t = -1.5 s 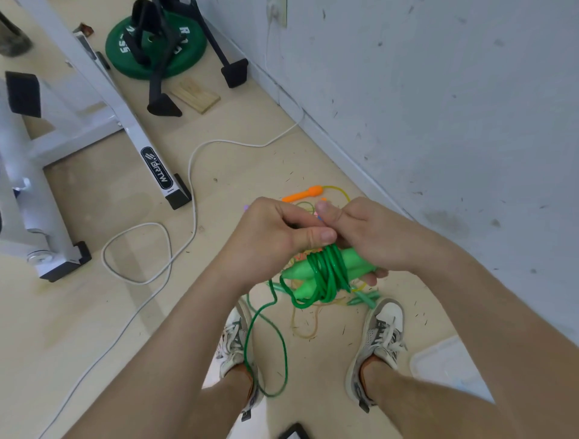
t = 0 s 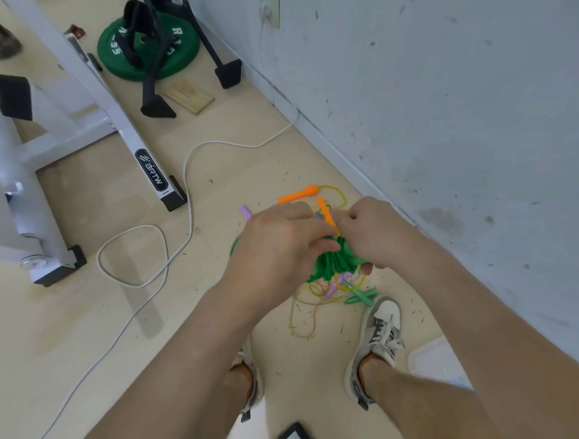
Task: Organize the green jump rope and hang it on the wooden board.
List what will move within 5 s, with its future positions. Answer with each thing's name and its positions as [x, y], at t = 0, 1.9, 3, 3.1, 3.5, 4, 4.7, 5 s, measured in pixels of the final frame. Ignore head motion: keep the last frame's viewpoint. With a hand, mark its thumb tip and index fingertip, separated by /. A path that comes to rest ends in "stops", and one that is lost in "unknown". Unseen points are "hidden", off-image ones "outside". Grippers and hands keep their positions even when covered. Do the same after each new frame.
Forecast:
green jump rope: [335, 262] [350, 279] [338, 205] [337, 210] [326, 252] [317, 262] [327, 258] [335, 261]
left hand: [335, 237]/[332, 234] [360, 257]/[360, 258] [324, 232]/[313, 245] [324, 239]/[309, 256] [327, 247]/[316, 244] [323, 239]/[313, 248] [311, 225]/[304, 233] [301, 252]/[298, 259]
right hand: [332, 209]/[349, 236] [328, 219]/[333, 240] [354, 187]/[360, 189] [356, 186]/[363, 191] [316, 216]/[335, 223] [303, 219]/[302, 236] [304, 252]/[309, 246] [312, 257]/[318, 256]

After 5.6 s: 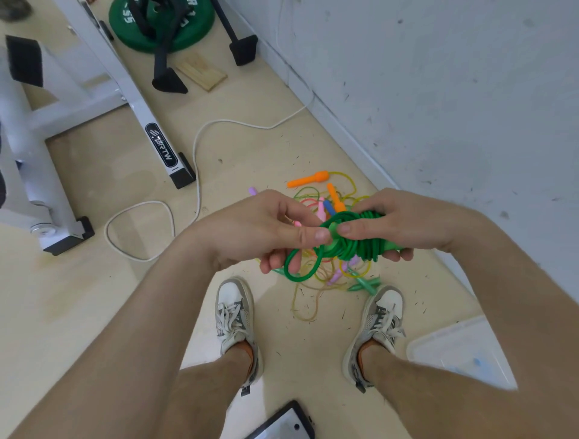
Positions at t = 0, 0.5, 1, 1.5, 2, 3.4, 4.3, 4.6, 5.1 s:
green jump rope: [351, 237] [354, 232] [351, 235] [351, 224] [337, 222] [353, 213] [346, 189] [332, 232] [293, 247]
left hand: [330, 238]/[330, 243] [326, 215]/[329, 210] [321, 222]/[317, 218] [321, 214]/[317, 210] [300, 210]/[301, 206] [314, 206]/[313, 196] [294, 204]/[297, 187] [281, 206]/[302, 190] [285, 182]/[298, 187]
right hand: [333, 227]/[341, 243] [335, 220]/[337, 241] [331, 225]/[339, 241] [329, 210]/[351, 233] [308, 212]/[346, 233] [332, 193]/[340, 218] [345, 161]/[328, 192] [307, 257]/[312, 229] [261, 275]/[264, 238]

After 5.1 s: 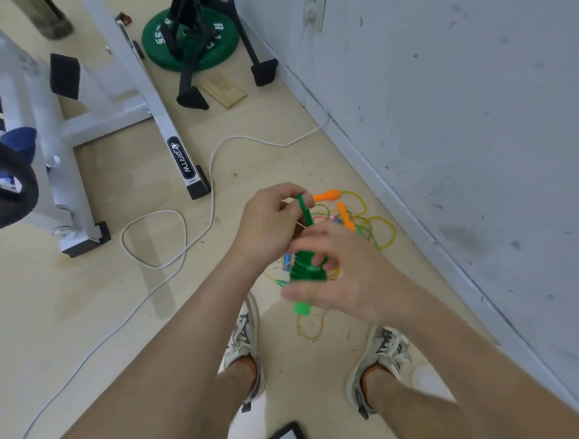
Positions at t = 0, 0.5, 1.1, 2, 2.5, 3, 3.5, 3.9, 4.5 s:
green jump rope: [306, 267] [331, 267] [375, 265] hidden hidden hidden hidden hidden hidden
left hand: [300, 204]/[313, 210] [308, 179]/[318, 184] [339, 163]/[370, 144] unknown
right hand: [274, 293]/[278, 257] [313, 250]/[318, 240] [348, 247]/[346, 226] unknown

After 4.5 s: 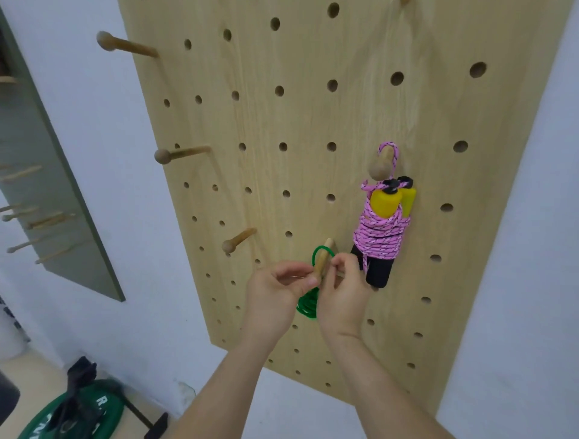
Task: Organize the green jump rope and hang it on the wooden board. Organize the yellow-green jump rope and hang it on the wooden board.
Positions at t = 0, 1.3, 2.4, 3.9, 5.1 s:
green jump rope: [308, 302] [326, 298] hidden hidden hidden
left hand: [318, 277]/[316, 269] [262, 400]/[292, 394] outside outside outside
right hand: [333, 265]/[330, 264] [317, 370]/[303, 370] outside outside outside

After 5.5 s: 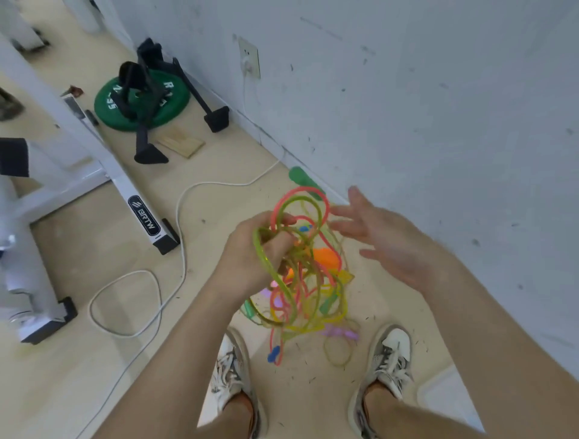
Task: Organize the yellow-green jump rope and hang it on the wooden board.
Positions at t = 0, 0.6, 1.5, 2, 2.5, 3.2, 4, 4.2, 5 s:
yellow-green jump rope with green handles: [289, 267] [290, 225] [332, 224] [325, 234] [296, 145] [350, 169] [314, 311] [303, 271] [325, 214]
tangle of multicolored jump ropes: [303, 281] [306, 293] [323, 277] [309, 277] [311, 298] stops
left hand: [292, 235]/[299, 228] [244, 195]/[250, 190] [264, 219]/[251, 189] [291, 199]/[294, 214] [259, 177]/[273, 181] [326, 215]/[332, 239] [361, 253]/[366, 291] [305, 195]/[312, 210] [316, 239]/[315, 251]
right hand: [346, 189]/[325, 207] [320, 229]/[326, 235] [375, 193]/[366, 217] [357, 191]/[340, 202] [317, 203]/[306, 201] [369, 150]/[341, 148] [363, 175]/[361, 183] [340, 179]/[299, 210] [331, 193]/[312, 208]

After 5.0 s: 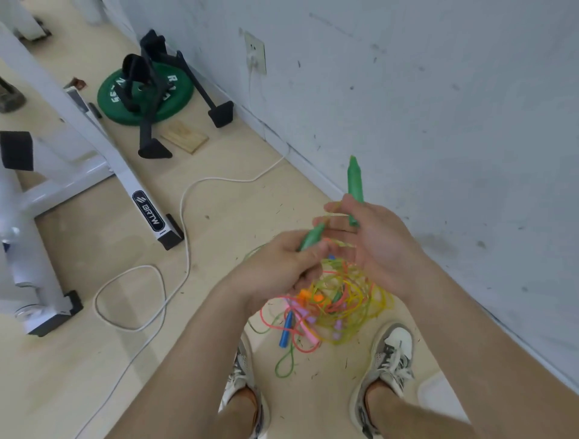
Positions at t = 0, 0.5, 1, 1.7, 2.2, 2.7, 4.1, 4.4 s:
yellow-green jump rope with green handles: [335, 217] [299, 227] [299, 245] [324, 226] [318, 228] [327, 217] [311, 254] [335, 220]
left hand: [326, 241]/[324, 254] [297, 200]/[313, 221] [284, 191]/[299, 206] [271, 182]/[269, 209] [290, 182]/[313, 196] [300, 211]/[301, 229] [307, 238]/[307, 252] [307, 228]/[317, 248]
right hand: [340, 195]/[321, 210] [288, 256]/[277, 251] [294, 277]/[292, 275] [309, 244]/[325, 247] [308, 243]/[319, 257] [306, 238]/[324, 238] [303, 274]/[313, 289] [325, 234]/[335, 250]

